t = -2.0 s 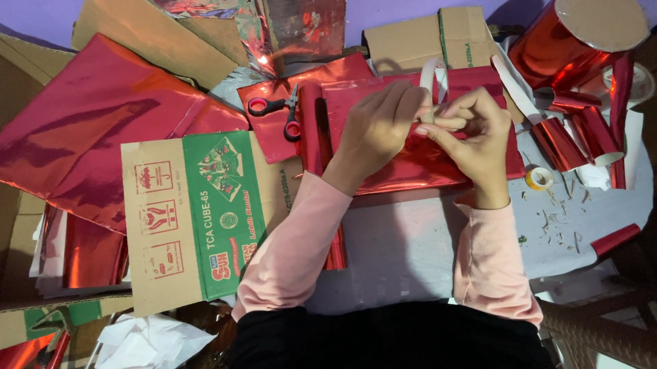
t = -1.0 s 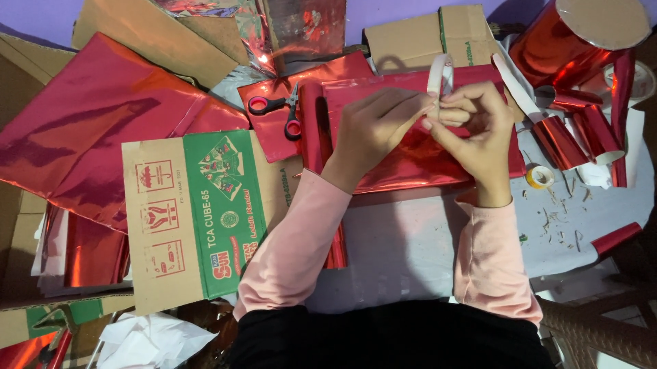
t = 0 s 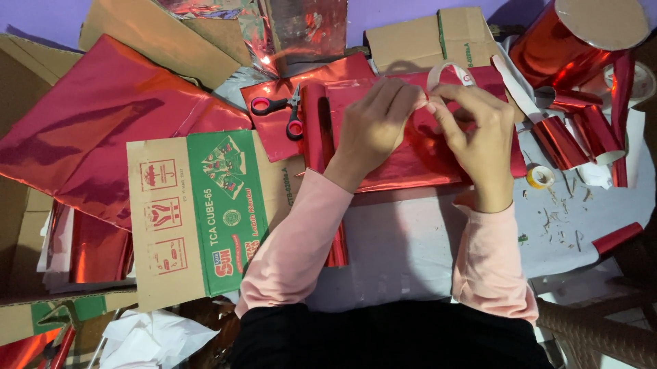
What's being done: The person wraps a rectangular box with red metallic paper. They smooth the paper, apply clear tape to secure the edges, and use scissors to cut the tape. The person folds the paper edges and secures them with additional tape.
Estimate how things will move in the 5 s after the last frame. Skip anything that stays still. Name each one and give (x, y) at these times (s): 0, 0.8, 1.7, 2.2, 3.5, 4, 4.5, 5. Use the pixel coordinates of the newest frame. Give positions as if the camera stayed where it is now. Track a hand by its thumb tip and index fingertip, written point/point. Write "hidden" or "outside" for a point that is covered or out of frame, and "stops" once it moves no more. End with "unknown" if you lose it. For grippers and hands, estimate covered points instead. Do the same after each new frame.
clear tape roll: (451, 87) (488, 92) (526, 113) (479, 97) (406, 155) stops
black and pink scissors: (284, 108) (289, 108) (273, 59) (479, 127) (381, 131) (402, 108) (423, 111) (443, 97)
left hand: (423, 97)/(416, 99) (302, 128)/(261, 113) (297, 66)/(260, 50) (478, 133)/(467, 113) (403, 150)/(366, 127) (370, 122)/(388, 82) (378, 99)/(394, 91) (394, 56)/(412, 75)
right hand: (427, 101)/(428, 99) (462, 85)/(468, 88) (527, 65)/(534, 65) (510, 69)/(509, 70) (474, 96)/(474, 92) (477, 98)/(477, 92) (483, 97)/(477, 94) (460, 124)/(480, 95)

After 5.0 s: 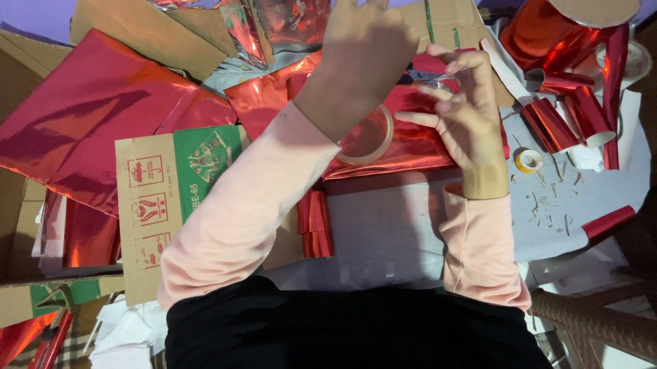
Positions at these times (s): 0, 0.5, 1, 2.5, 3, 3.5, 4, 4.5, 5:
clear tape roll: (360, 133) (360, 133) (360, 133) (360, 133) (360, 133) (360, 133) (360, 133) (356, 120) (270, 125)
black and pink scissors: (413, 77) (408, 79) (407, 73) (391, 108) (399, 106) (385, 104) (365, 95) (339, 76) (243, 91)
left hand: (370, 40)/(388, 59) (368, 40)/(382, 60) (359, 44)/(375, 57) (365, 81)/(362, 102) (376, 112)/(368, 127) (357, 105)/(357, 99) (322, 109)/(343, 76) (321, 102)/(329, 59) (246, 116)/(239, 116)
right hand: (434, 105)/(451, 74) (412, 105)/(439, 75) (411, 104)/(439, 76) (412, 100)/(440, 71) (417, 98)/(449, 67) (428, 92)/(461, 58) (402, 112)/(470, 34) (382, 120)/(448, 42) (428, 101)/(483, 30)

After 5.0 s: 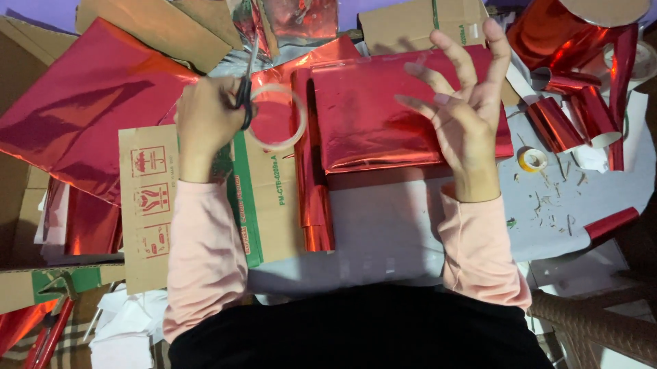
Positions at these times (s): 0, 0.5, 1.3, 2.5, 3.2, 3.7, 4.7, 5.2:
clear tape roll: (275, 117) (262, 148) stops
black and pink scissors: (247, 84) (304, 86) (385, 62) (381, 95) (372, 101) (362, 90) (273, 110) (273, 110)
left hand: (250, 109)/(243, 109) (329, 116)/(302, 78) (415, 81)/(401, 67) (360, 93)/(341, 106) (344, 96)/(337, 108) (356, 125)/(344, 89) (425, 65)/(414, 60) (453, 55)/(445, 67)
right hand: (434, 97)/(491, 26) (433, 89)/(455, 49) (429, 97)/(484, 35) (415, 100)/(463, 53) (424, 94)/(530, 27) (485, 66)/(588, 42) (486, 77)/(517, 40) (484, 76)/(523, 33)

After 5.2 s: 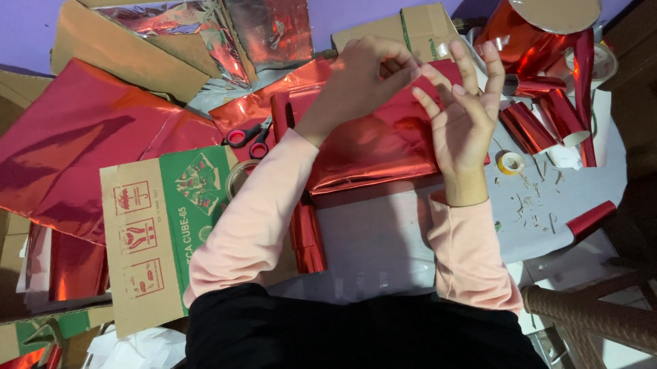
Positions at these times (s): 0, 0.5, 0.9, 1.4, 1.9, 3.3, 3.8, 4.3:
left hand: (420, 72)/(414, 83) (390, 57)/(381, 76) (382, 61)/(384, 81) (385, 62)/(376, 77) (394, 68)/(381, 63) (420, 61)/(412, 72) (402, 48)/(413, 66) (417, 53)/(406, 67)
right hand: (452, 89)/(485, 46) (392, 102)/(453, 36) (391, 105)/(456, 36) (392, 104)/(461, 37) (392, 104)/(460, 35) (432, 100)/(497, 43) (405, 101)/(461, 49) (408, 105)/(471, 52)

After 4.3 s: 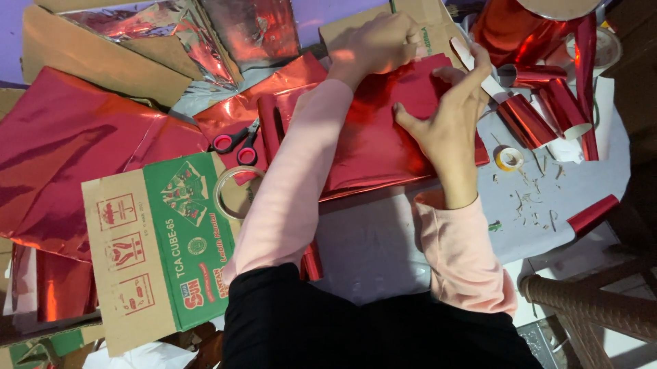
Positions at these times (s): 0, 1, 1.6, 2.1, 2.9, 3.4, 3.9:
left hand: (409, 48)/(397, 65) (407, 59)/(419, 44) (417, 64)/(404, 71) (354, 201)/(346, 148) (338, 202)/(358, 191) (368, 224)/(362, 201) (383, 227)/(383, 216)
right hand: (400, 107)/(466, 49) (396, 104)/(477, 57) (430, 105)/(507, 53) (476, 128)/(569, 100) (448, 165)/(526, 132) (461, 231)/(440, 193) (414, 233)/(394, 193)

